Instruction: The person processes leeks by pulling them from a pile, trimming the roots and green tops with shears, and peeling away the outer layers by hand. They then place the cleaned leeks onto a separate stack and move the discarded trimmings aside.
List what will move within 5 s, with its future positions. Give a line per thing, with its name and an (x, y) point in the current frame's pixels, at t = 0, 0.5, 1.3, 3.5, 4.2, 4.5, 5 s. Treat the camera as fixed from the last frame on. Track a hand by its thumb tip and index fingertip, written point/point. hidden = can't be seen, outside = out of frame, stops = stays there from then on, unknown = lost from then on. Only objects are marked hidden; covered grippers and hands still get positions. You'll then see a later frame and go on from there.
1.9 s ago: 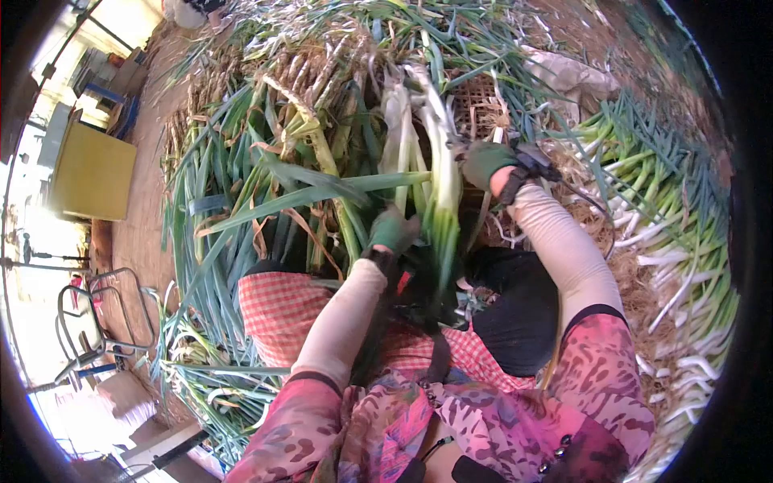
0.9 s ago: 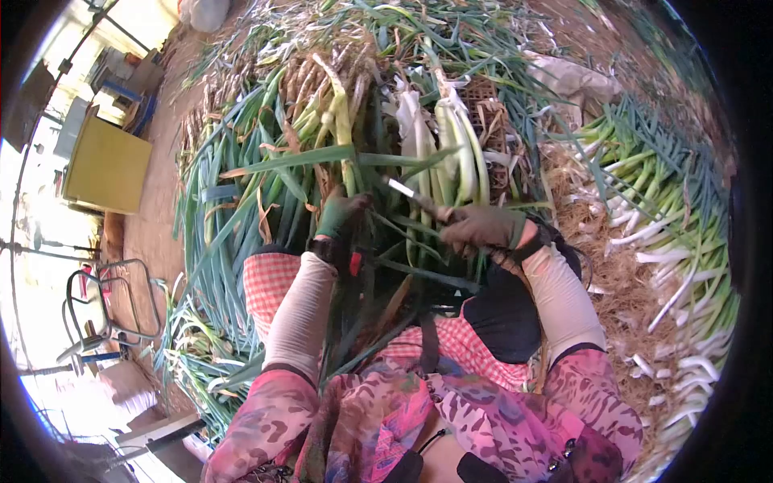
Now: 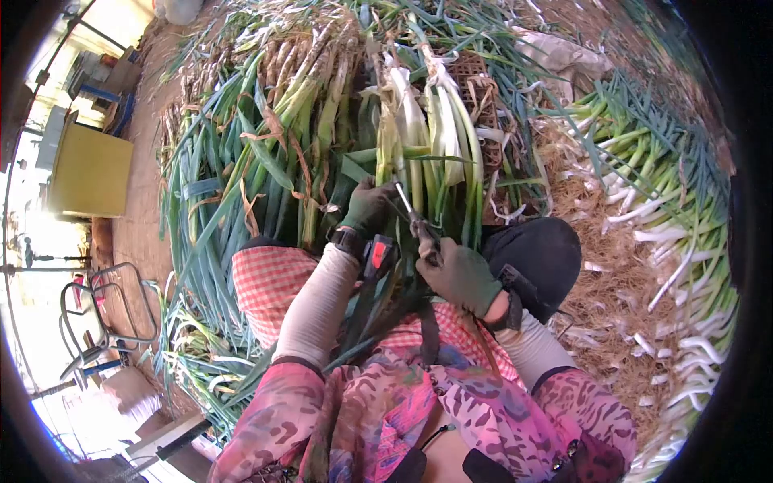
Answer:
air gun with orange hose: (422, 231) (403, 178) (408, 231) hidden (508, 91) (507, 107) hidden
single leek with yellowish skin: (385, 151) (374, 158) (366, 182) hidden (411, 43) stops
bunch of peeled white leeks: (435, 151) (435, 151) (435, 151) (435, 151) (435, 151) (427, 142) (360, 123)
left hand: (392, 180)/(393, 178) (375, 188)/(384, 203) (377, 226)/(367, 225) unknown
right hand: (422, 261)/(441, 252) (403, 196)/(424, 197) (417, 259)/(436, 251) unknown

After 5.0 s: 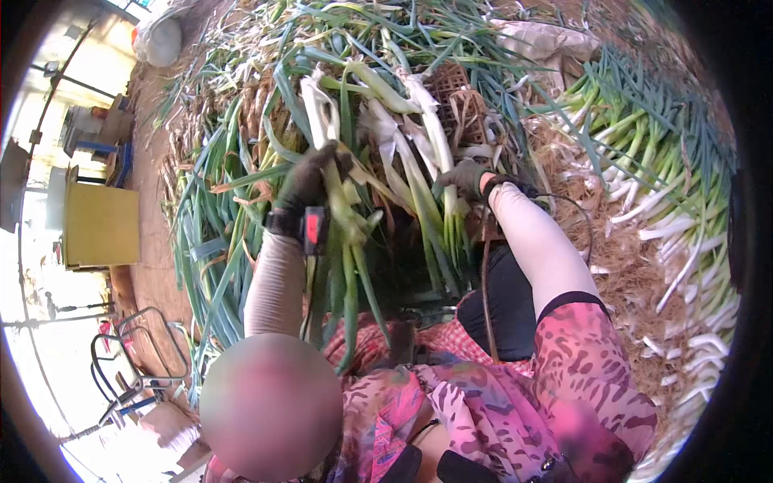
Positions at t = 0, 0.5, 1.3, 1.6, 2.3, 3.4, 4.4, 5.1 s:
bunch of peeled white leeks: (336, 187) (365, 200) (340, 217) (356, 211) (342, 225) (322, 242) (217, 232) (292, 220)
left hand: (335, 147)/(340, 148) (352, 182)/(369, 190) (340, 222)/(343, 220) (365, 223)/(365, 212) (320, 201)/(336, 208) (337, 260)/(338, 253) (227, 237)/(235, 235) (305, 237)/(309, 240)
right hand: (440, 182)/(452, 180) (372, 199)/(372, 171) (375, 203)/(377, 194) (356, 204)/(348, 207) (359, 242)/(350, 239) (367, 180)/(368, 175) (398, 103)/(401, 104) (403, 192)/(412, 184)

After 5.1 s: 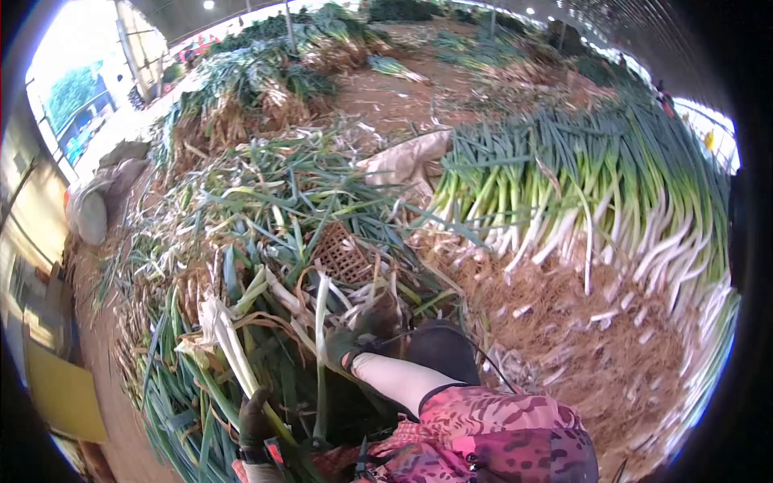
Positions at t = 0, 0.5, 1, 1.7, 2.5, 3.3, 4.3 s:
bunch of peeled white leeks: (248, 380) (241, 389) (260, 388) (263, 355) (223, 399) (240, 380) (272, 381)
left hand: (262, 391)/(266, 393) (242, 396)/(253, 403) (267, 392)/(276, 397) (267, 348)/(271, 344) (209, 382)/(220, 374) (232, 362)/(241, 358) (272, 363)/(281, 356)
right hand: (327, 339)/(331, 331) (286, 322)/(275, 308) (292, 306)/(287, 313) (272, 312)/(255, 318) (340, 318)/(348, 315) (337, 321)/(341, 310) (280, 272)/(273, 270)

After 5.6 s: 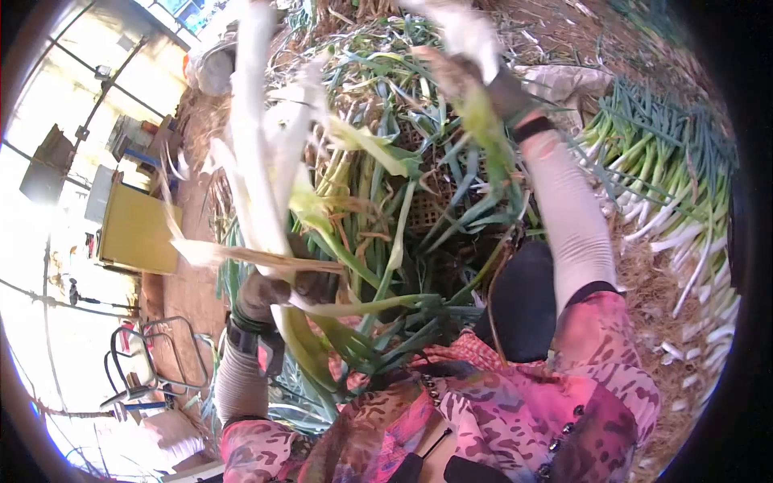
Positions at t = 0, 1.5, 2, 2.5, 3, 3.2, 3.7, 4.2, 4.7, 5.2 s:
bunch of peeled white leeks: (278, 260) (281, 234) (277, 242) (288, 247) (324, 225) (344, 216) (359, 229) (358, 228) (363, 202) (339, 177)
handful of leek peelings: (477, 85) (590, 212) (340, 38) hidden hidden hidden hidden hidden hidden hidden
dry brown leek leaf: (260, 257) (329, 232) (324, 232) (412, 192) hidden hidden hidden hidden hidden hidden
left hand: (281, 294)/(304, 262) (297, 239)/(313, 232) (298, 238)/(310, 228) (306, 233)/(320, 230) (354, 211)/(347, 187) (376, 212)/(363, 185) (377, 218)/(382, 201) (337, 195)/(343, 198) (372, 188)/(376, 188) (358, 161)/(359, 153)
right hand: (457, 76)/(442, 59) (605, 234)/(607, 212) (362, 29)/(345, 12) (410, 126)/(395, 121) (403, 192)/(395, 175) (356, 186)/(357, 170) (419, 121)/(392, 142) (398, 174)/(396, 178) (369, 195)/(369, 196) (384, 162)/(377, 149)

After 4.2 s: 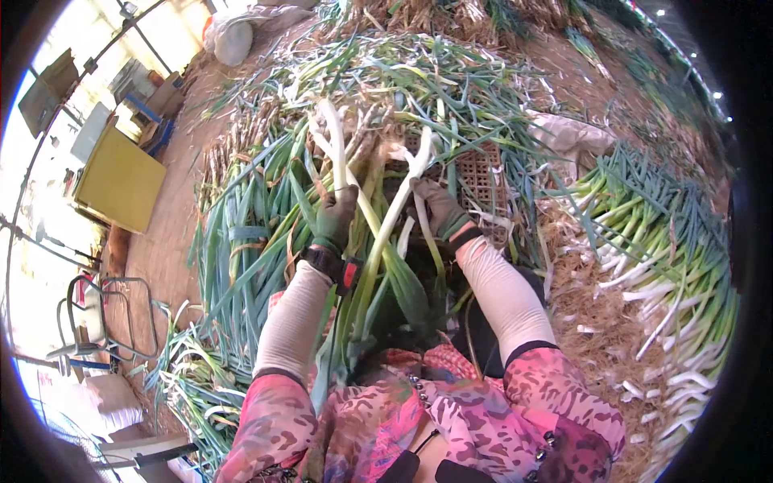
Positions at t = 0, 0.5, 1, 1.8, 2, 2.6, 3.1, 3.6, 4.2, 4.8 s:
bunch of peeled white leeks: (368, 223) (371, 202) (374, 171) (441, 200) (455, 216) (666, 107) (707, 303) (708, 295) (702, 290) (699, 245)
left hand: (351, 187)/(354, 192) (382, 189)/(384, 190) (393, 158)/(392, 151) (459, 218)/(452, 189) (462, 229)/(459, 200) (368, 114)/(368, 84) (424, 206)/(424, 202) (398, 237)/(399, 233) (389, 252)/(390, 249) (414, 273)/(414, 270)
right hand: (415, 181)/(411, 185) (375, 196)/(372, 197) (420, 165)/(414, 151) (476, 106)/(482, 45) (453, 186)/(434, 165) (698, 155)/(699, 153) (690, 329)/(701, 336) (695, 315)/(700, 308) (677, 306)/(688, 297) (650, 341)/(661, 321)

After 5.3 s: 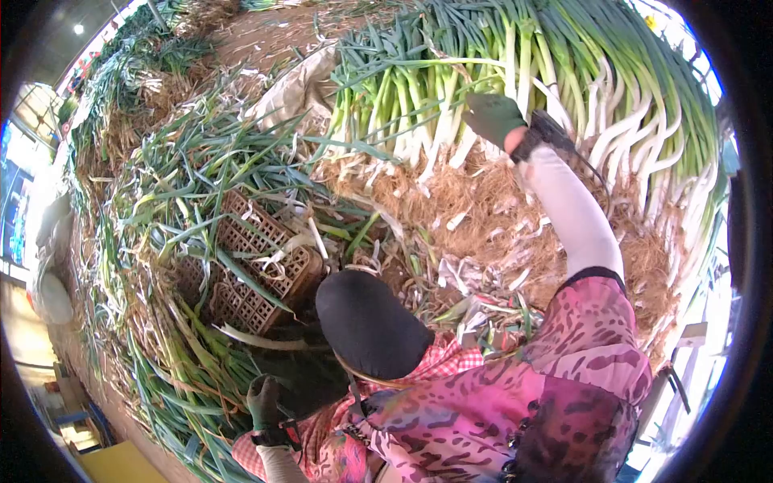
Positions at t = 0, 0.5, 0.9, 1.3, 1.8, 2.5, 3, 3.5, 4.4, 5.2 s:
air gun with orange hose: hidden hidden hidden hidden hidden hidden hidden (218, 355) (238, 300) (223, 322)
withered strip of leek skin: (452, 63) (452, 63) (452, 63) (445, 60) (320, 255) hidden hidden hidden hidden hidden
unpeeled leek with brownish stem: hidden hidden hidden hidden hidden hidden (201, 377) (201, 377) (182, 357) (85, 374)
left hand: (267, 379)/(269, 377) (269, 359)/(270, 358) (273, 338)/(274, 338) (287, 347)/(287, 347) (315, 358)/(316, 356) (293, 409)/(299, 401) (347, 465)/(343, 449) (233, 412)/(229, 406) (224, 366)/(206, 361) (102, 381)/(96, 364)
right hand: (472, 113)/(474, 111) (465, 63)/(466, 53) (466, 49)/(474, 36) (452, 67)/(456, 62) (378, 255)/(376, 246) (418, 375)/(419, 361) (264, 400)/(281, 408) (266, 381)/(249, 361) (255, 320)/(242, 290) (230, 338)/(227, 338)

